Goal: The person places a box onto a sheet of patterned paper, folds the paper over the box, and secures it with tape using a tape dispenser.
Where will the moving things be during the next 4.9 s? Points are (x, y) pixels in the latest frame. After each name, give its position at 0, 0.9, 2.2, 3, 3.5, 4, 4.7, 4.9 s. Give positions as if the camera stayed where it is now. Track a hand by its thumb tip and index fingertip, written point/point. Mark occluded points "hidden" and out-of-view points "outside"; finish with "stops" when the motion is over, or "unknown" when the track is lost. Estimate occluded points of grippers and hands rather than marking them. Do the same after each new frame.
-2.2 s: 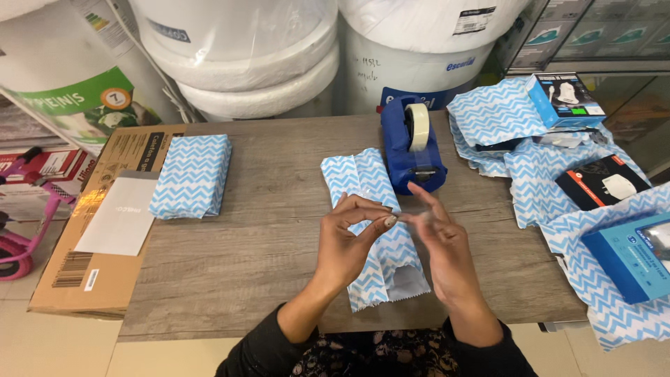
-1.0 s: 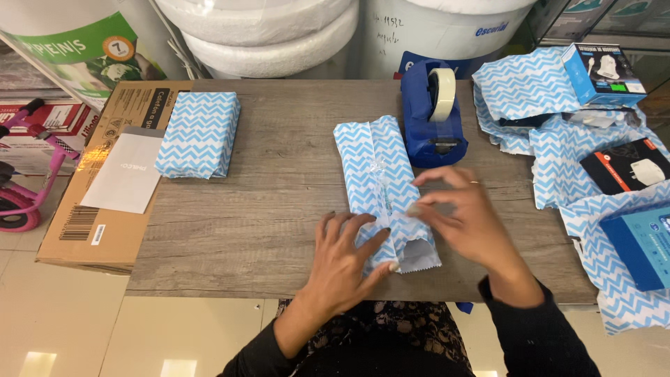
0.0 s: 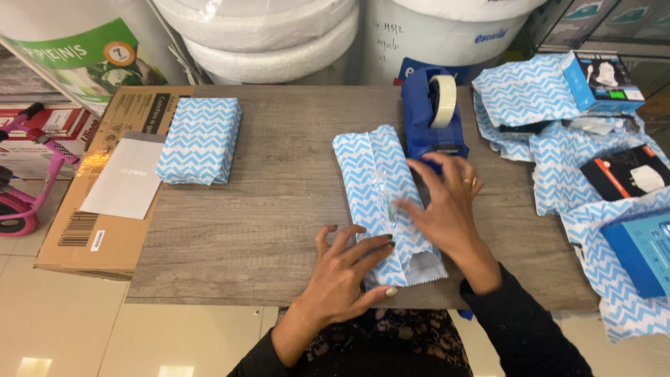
blue box in blue-and-white chevron paper: (387, 205) (382, 210) (380, 172) (403, 198) (404, 205) (392, 192) (400, 194) (403, 197)
left hand: (395, 289)/(392, 249) (339, 235)/(362, 217) (346, 180)/(312, 111) (352, 221)/(346, 220) (345, 208)/(343, 181) (345, 212)/(346, 216) (362, 211)/(368, 223) (362, 206)/(369, 223)
right hand: (393, 202)/(409, 163) (422, 220)/(407, 184) (425, 185)/(454, 113) (410, 212)/(422, 172) (417, 217)/(420, 179) (380, 324)/(394, 230) (436, 207)/(460, 157) (440, 184)/(422, 164)

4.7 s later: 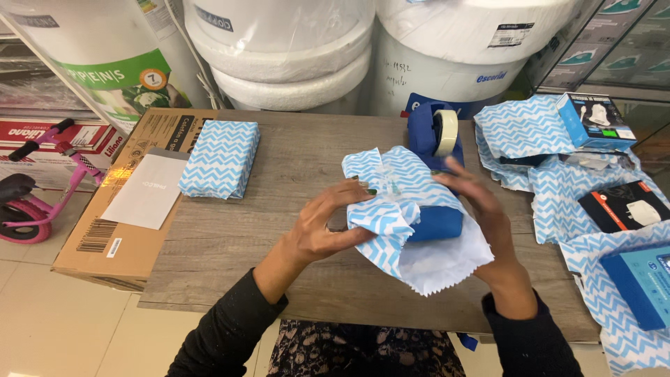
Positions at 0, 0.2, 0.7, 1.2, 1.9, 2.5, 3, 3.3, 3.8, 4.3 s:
blue box in blue-and-white chevron paper: (412, 212) (415, 215) (422, 220) (422, 220) (389, 207) stops
left hand: (376, 227)/(383, 237) (376, 223)/(383, 237) (392, 247)/(404, 259) (383, 250)/(398, 255) (375, 238)/(390, 241) (376, 253)/(376, 230) (380, 216)/(378, 200) (382, 220)/(374, 208) (384, 220)/(378, 205) (386, 223)/(380, 229)
right hand: (445, 227)/(467, 181) (449, 204)/(433, 186) (448, 242)/(439, 206) (462, 257)/(485, 243) (432, 237)/(416, 232) (420, 229)/(408, 228) (422, 232)/(409, 229) (420, 228)/(406, 229) (421, 230)/(406, 230) (426, 234)/(410, 232)

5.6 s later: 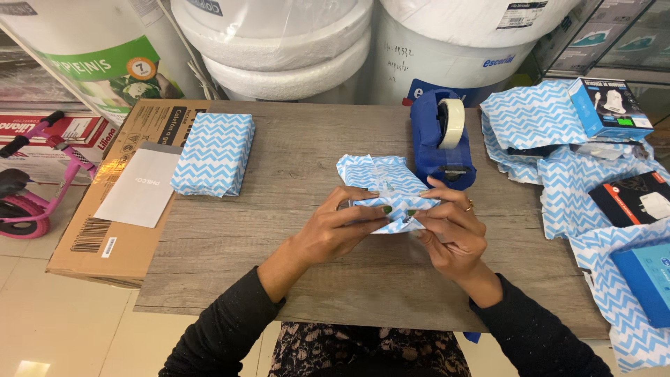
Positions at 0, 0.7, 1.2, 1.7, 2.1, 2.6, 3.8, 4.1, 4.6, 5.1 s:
blue box in blue-and-white chevron paper: (384, 192) (387, 190) (385, 192) (386, 191) (387, 192) (385, 191) (380, 171) (376, 167) (376, 164) (375, 175)
strip of clear tape: hidden hidden hidden hidden hidden hidden (448, 160) (450, 184) (445, 183) (443, 196)
left hand: (379, 226)/(389, 225) (378, 230)/(390, 229) (380, 229)/(393, 232) (381, 232)/(394, 234) (383, 234)/(392, 227) (384, 234)/(390, 223) (404, 217)/(409, 217) (401, 214)/(405, 214) (396, 211)/(400, 211) (382, 216)/(385, 215)
right hand: (417, 227)/(414, 221) (414, 217)/(414, 208) (415, 223)/(411, 221) (416, 222)/(417, 220) (411, 216)/(421, 206) (400, 216)/(414, 199) (454, 165)/(450, 171) (453, 189)/(449, 194) (442, 177)/(443, 191) (443, 188)/(446, 199)

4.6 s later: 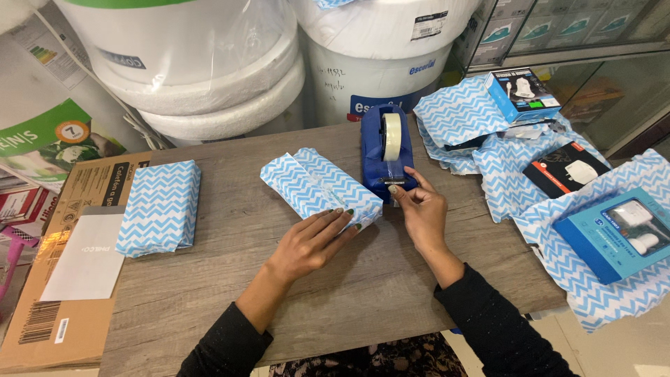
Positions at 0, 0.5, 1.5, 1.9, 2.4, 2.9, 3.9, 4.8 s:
blue box in blue-and-white chevron paper: (321, 191) (322, 201) (322, 216) (324, 215) (323, 214) (318, 214) (317, 216) (325, 212)
strip of clear tape: (395, 193) (394, 205) (345, 228) (331, 232) (333, 229) (333, 232) (344, 229) (353, 239)
left hand: (349, 231)/(354, 231) (337, 240)/(340, 239) (330, 247)/(344, 251) (336, 250)/(345, 247) (336, 249)/(343, 245) (335, 248)/(340, 243) (335, 248)/(347, 252) (338, 249)/(338, 243)
right hand: (390, 188)/(394, 200) (392, 199)/(398, 208) (343, 235)/(354, 204) (330, 232)/(332, 230) (332, 223)/(334, 225) (334, 227)/(345, 226) (353, 222)/(349, 231) (363, 232)/(366, 233)

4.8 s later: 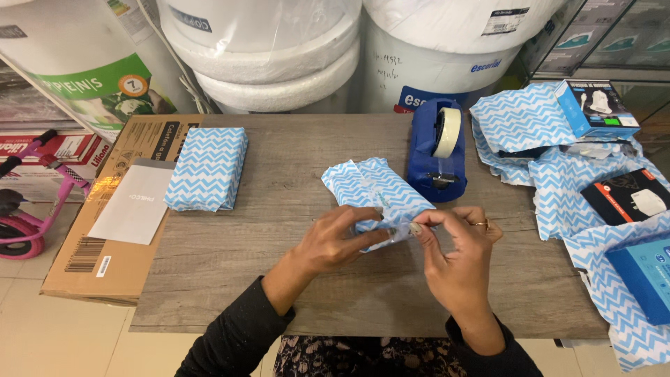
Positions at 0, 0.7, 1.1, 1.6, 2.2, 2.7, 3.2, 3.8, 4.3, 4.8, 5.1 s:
blue box in blue-and-white chevron paper: (377, 197) (377, 197) (375, 198) (375, 200) (373, 198) (382, 193) (394, 227) (382, 243) (386, 255) (391, 252) (384, 258)
left hand: (384, 236)/(386, 230) (378, 238)/(373, 240) (380, 235)/(383, 235) (379, 240)/(385, 236) (376, 240)/(383, 235) (390, 266)/(410, 294) (371, 247)/(317, 184) (367, 264)/(329, 209) (377, 276)/(332, 230) (384, 283)/(340, 245) (383, 285)/(352, 252)
right hand: (415, 223)/(417, 225) (413, 218)/(411, 221) (406, 213)/(415, 194) (400, 212)/(416, 202) (402, 212)/(417, 200) (442, 207)/(438, 183) (410, 258)/(478, 186) (413, 279)/(418, 240) (419, 273)/(421, 242) (378, 306)/(357, 259) (368, 296)/(392, 264)

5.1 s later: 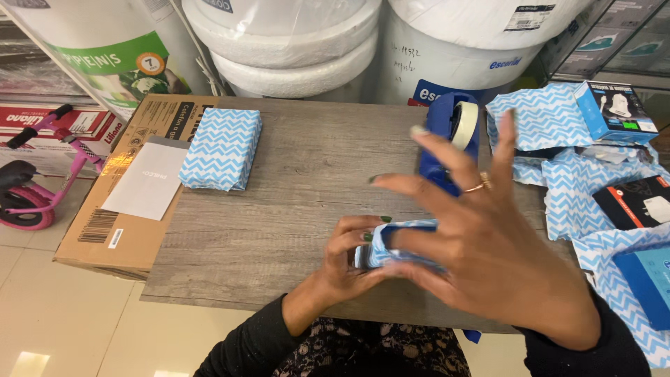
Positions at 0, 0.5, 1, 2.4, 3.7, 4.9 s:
blue box in blue-and-white chevron paper: (398, 244) (426, 240) (412, 234) (410, 236) (401, 243) (400, 238)
left hand: (393, 272)/(365, 236) (390, 271)/(361, 236) (378, 263)/(364, 234) (404, 238)/(400, 228) (404, 224)/(399, 207) (405, 237)/(396, 214)
right hand: (382, 278)/(407, 249) (520, 277)/(515, 251) (449, 270)/(459, 241) (439, 234)/(442, 232) (412, 231)/(416, 211) (419, 229)/(418, 216)

